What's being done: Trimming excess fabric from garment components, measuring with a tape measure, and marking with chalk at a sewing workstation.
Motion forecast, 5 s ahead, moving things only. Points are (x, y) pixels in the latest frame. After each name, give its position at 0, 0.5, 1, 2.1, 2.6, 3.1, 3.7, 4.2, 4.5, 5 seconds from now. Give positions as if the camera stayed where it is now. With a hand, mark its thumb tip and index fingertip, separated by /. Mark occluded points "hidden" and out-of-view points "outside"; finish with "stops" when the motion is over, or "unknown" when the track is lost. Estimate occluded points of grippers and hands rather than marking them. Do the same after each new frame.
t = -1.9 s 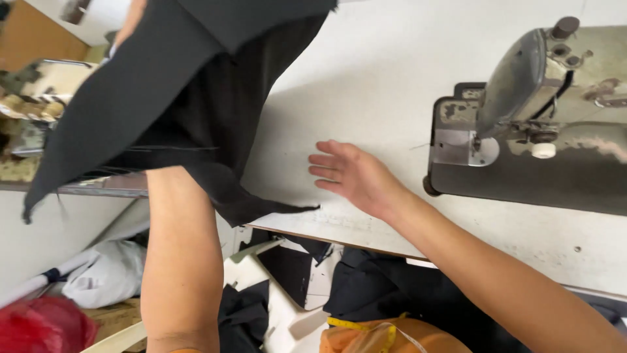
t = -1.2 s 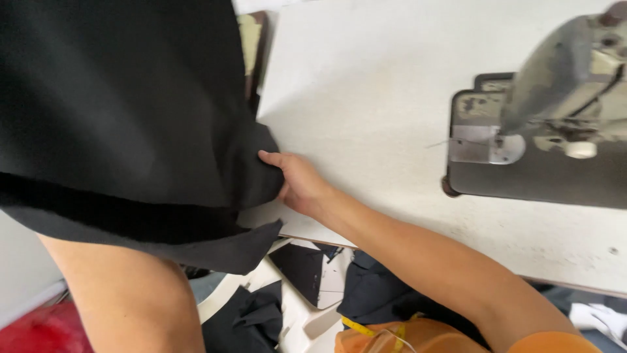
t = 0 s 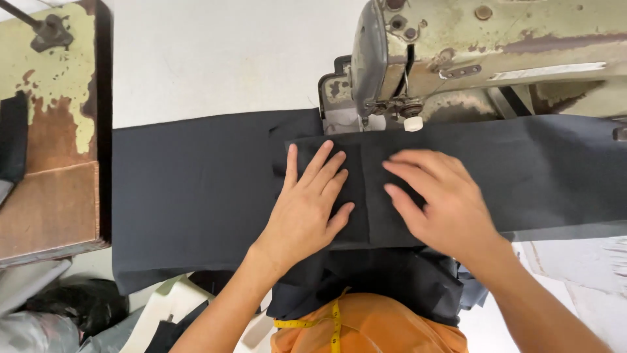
black trouser panel with pocket lining: (333, 191) (329, 196) (330, 187) (331, 177) (331, 180) (329, 174) (329, 173) (326, 169) (327, 169) (316, 154)
left hand: (352, 201)/(346, 172) (370, 211)/(365, 171) (372, 212)/(366, 174) (377, 188)/(368, 147) (370, 184)/(364, 146) (372, 192)/(365, 145) (372, 190)/(364, 142) (372, 184)/(364, 136) (370, 193)/(360, 150) (366, 175)/(357, 127)
right hand: (400, 179)/(395, 161) (362, 140)/(365, 130) (371, 129)/(388, 115) (396, 111)/(394, 108) (375, 179)/(369, 152) (372, 180)/(369, 143) (371, 177)/(370, 137) (373, 172)/(369, 133) (388, 225)/(379, 201) (382, 204)/(378, 182)

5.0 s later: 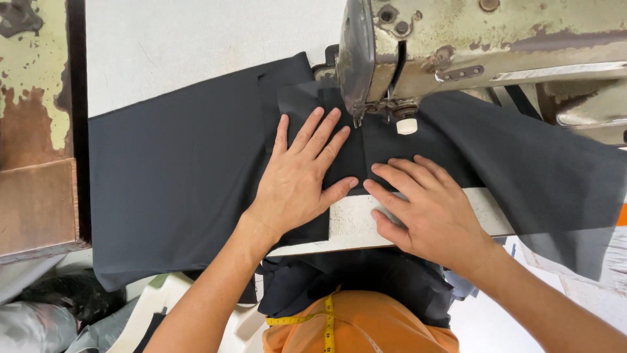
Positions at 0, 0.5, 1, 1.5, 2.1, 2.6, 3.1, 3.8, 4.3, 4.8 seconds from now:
black trouser panel with pocket lining: (304, 157) (284, 129) (256, 105) (244, 100) (188, 117) (178, 145) (177, 138) (222, 180) (189, 207) (186, 210)
metal tailor's scissors: (504, 99) (504, 99) (504, 99) (504, 99) (539, 149) (357, 232) (353, 239) (378, 279) (350, 271) (320, 275)
left hand: (357, 180)/(348, 128) (354, 150)/(341, 98) (351, 112)/(339, 62) (362, 64)/(364, 23) (283, 60)/(252, 29) (255, 98)/(249, 74) (230, 119)/(224, 99) (279, 229)/(292, 212) (273, 262)/(277, 240) (274, 259)/(278, 241)
right hand: (373, 211)/(370, 187) (369, 181)/(366, 154) (513, 127)/(515, 102) unknown

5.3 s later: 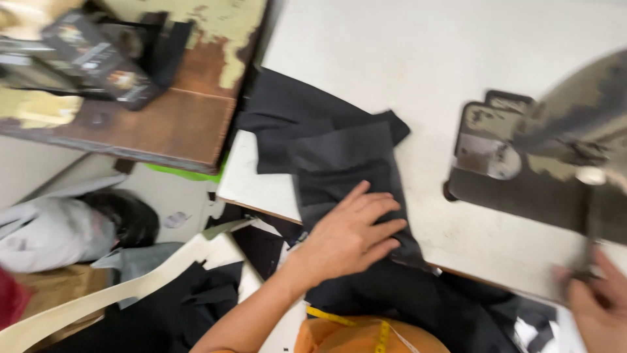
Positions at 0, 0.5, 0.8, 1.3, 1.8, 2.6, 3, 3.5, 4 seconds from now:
black trouser panel with pocket lining: (338, 172) (334, 168) (317, 188) (552, 272) (504, 234) (381, 175) (368, 191) (391, 190) (390, 184)
metal tailor's scissors: (588, 250) hidden hidden hidden hidden outside stops
left hand: (397, 242)/(400, 226) (314, 160)/(296, 139) (304, 207)/(294, 204) outside outside (468, 140)/(473, 94) (487, 170)/(507, 131) (512, 168)/(513, 115) (422, 154)/(420, 115)
right hand: (564, 274)/(579, 249) (401, 178)/(407, 139) (340, 200)/(333, 175) outside outside (469, 293)/(466, 270) (430, 278)/(432, 286) (446, 334)/(426, 306) (376, 315)/(378, 317)

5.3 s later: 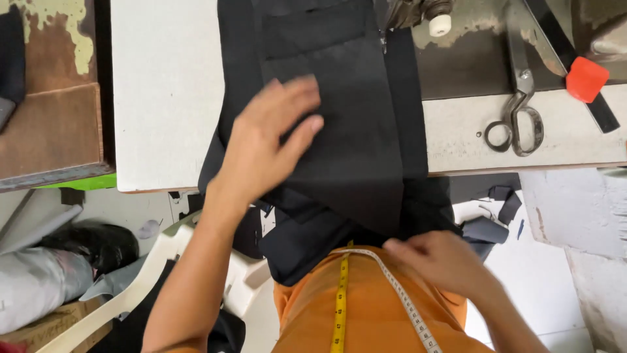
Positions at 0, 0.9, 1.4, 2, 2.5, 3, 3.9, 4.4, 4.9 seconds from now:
black trouser panel with pocket lining: (328, 127) (324, 107) stops
orange-red tailor's chalk: (586, 79) (586, 79) (586, 79) (581, 81) (373, 130) (373, 134) (337, 77) (309, 76) outside
yellow and white tape measure: (387, 277) (386, 222) (376, 170) (335, 156) (345, 139) (341, 136) (347, 143) (348, 143) (374, 201)
left hand: (321, 127)/(322, 101) (328, 233)/(335, 235) (296, 65)/(283, 78) (319, 54)/(312, 22) (318, 53)/(306, 15) (316, 50)/(305, 13) (336, 130)/(312, 24) (334, 133)/(313, 24) (366, 191)/(385, 128)
right hand: (386, 247)/(412, 271) (451, 245)/(442, 254) (451, 220)/(443, 210) (560, 92)/(594, 77) (379, 142)/(376, 136) (376, 151)/(374, 139) (351, 103)/(348, 96) (334, 97)/(329, 99) outside

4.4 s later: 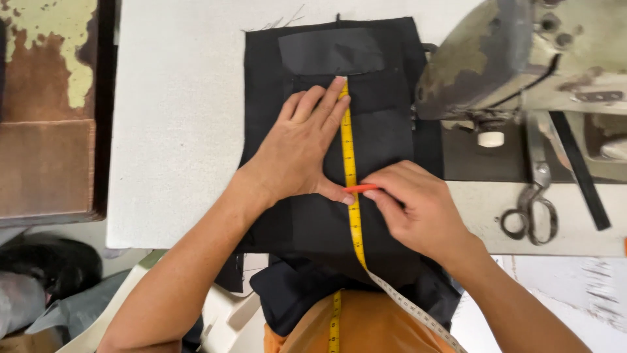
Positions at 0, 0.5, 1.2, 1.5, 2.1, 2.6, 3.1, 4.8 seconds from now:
black trouser panel with pocket lining: (338, 157) (338, 157) (309, 179) (136, 172) (38, 267) outside (133, 192) (270, 126)
orange-red tailor's chalk: (362, 188) outside outside hidden hidden hidden hidden outside
yellow and white tape measure: (353, 196) (376, 259) (380, 306) stops
left hand: (354, 207)/(345, 97) (396, 291)/(413, 217) (307, 127)/(284, 111) outside outside outside outside (180, 126)/(154, 113)
right hand: (370, 189)/(363, 189) outside (353, 207)/(375, 153) (204, 260)/(211, 184) (72, 280)/(105, 289) outside (317, 189)/(316, 178) outside

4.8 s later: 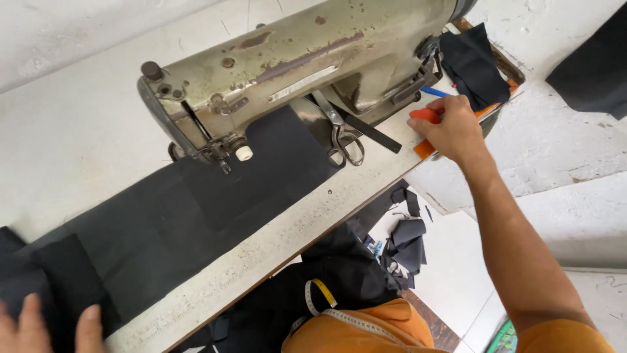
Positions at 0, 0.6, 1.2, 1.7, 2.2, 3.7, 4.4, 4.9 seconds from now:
black trouser panel with pocket lining: (147, 235) (146, 242) (146, 242) (146, 242) (168, 235) (133, 243) (114, 258) (114, 258)
orange-red tailor's chalk: (425, 117) (429, 166) (416, 260) (406, 331) hidden (277, 223) (305, 209) (127, 257)
dark metal ruler: (364, 127) (374, 144) (338, 206) (309, 256) (134, 269) (138, 252) (129, 260) (143, 253)
left hand: (36, 297)/(1, 304) (366, 187)/(371, 157) (374, 263)/(361, 211) (325, 291)/(306, 257) (131, 265)/(75, 236) (152, 258)/(118, 209) (69, 268)/(21, 219) (160, 263)/(123, 214)
right hand: (411, 120)/(430, 112) (409, 179)/(412, 169) unknown

